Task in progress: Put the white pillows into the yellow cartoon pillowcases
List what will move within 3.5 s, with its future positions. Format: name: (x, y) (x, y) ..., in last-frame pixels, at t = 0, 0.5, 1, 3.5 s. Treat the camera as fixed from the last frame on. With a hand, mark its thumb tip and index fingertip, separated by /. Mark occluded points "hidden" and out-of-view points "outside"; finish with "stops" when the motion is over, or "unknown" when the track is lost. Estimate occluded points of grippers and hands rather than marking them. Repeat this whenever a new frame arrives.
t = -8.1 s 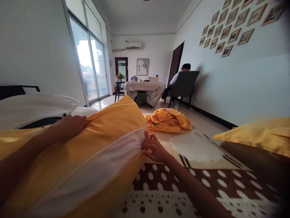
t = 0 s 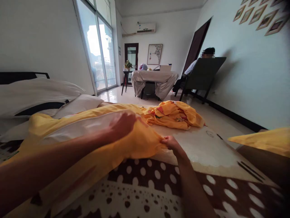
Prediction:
yellow cartoon pillowcase: (93, 148) (114, 99) (123, 134) (117, 133)
white pillow: (82, 130) (101, 121) (117, 114) (113, 112)
left hand: (132, 120)/(131, 123) (159, 47)/(149, 52) (97, 134)/(96, 137) (88, 140)/(89, 141)
right hand: (159, 139)/(161, 139) (139, 145)/(139, 150) (106, 175)/(114, 175) (150, 141)/(152, 145)

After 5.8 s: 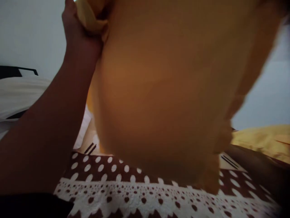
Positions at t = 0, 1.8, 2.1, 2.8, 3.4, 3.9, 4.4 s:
yellow cartoon pillowcase: (168, 97) (94, 158) (96, 163) (103, 132) (103, 127) (104, 124) (106, 126)
white pillow: hidden (104, 122) (103, 133) (92, 142) (97, 138) (99, 136) (111, 151)

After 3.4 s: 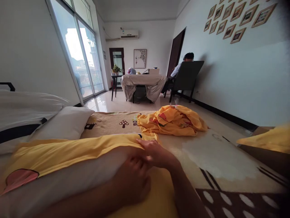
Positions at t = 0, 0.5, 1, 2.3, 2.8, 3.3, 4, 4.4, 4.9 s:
white pillow: (79, 177) (83, 172) (104, 194) (112, 185) (115, 186) stops
left hand: (149, 179)/(149, 169) (149, 168)/(154, 154) (158, 162)/(159, 158) (157, 146)/(157, 142) (152, 148)/(156, 143) (153, 147)/(156, 141) (156, 150)/(162, 144) (156, 149)/(159, 146) (155, 151)/(160, 147)
right hand: (141, 149)/(137, 139) (155, 143)/(149, 137) (156, 139)/(152, 135) (160, 140)/(154, 127) (161, 139)/(157, 135) (161, 144)/(156, 133) (158, 141)/(152, 133) (157, 144)/(152, 137) (157, 140)/(152, 133)

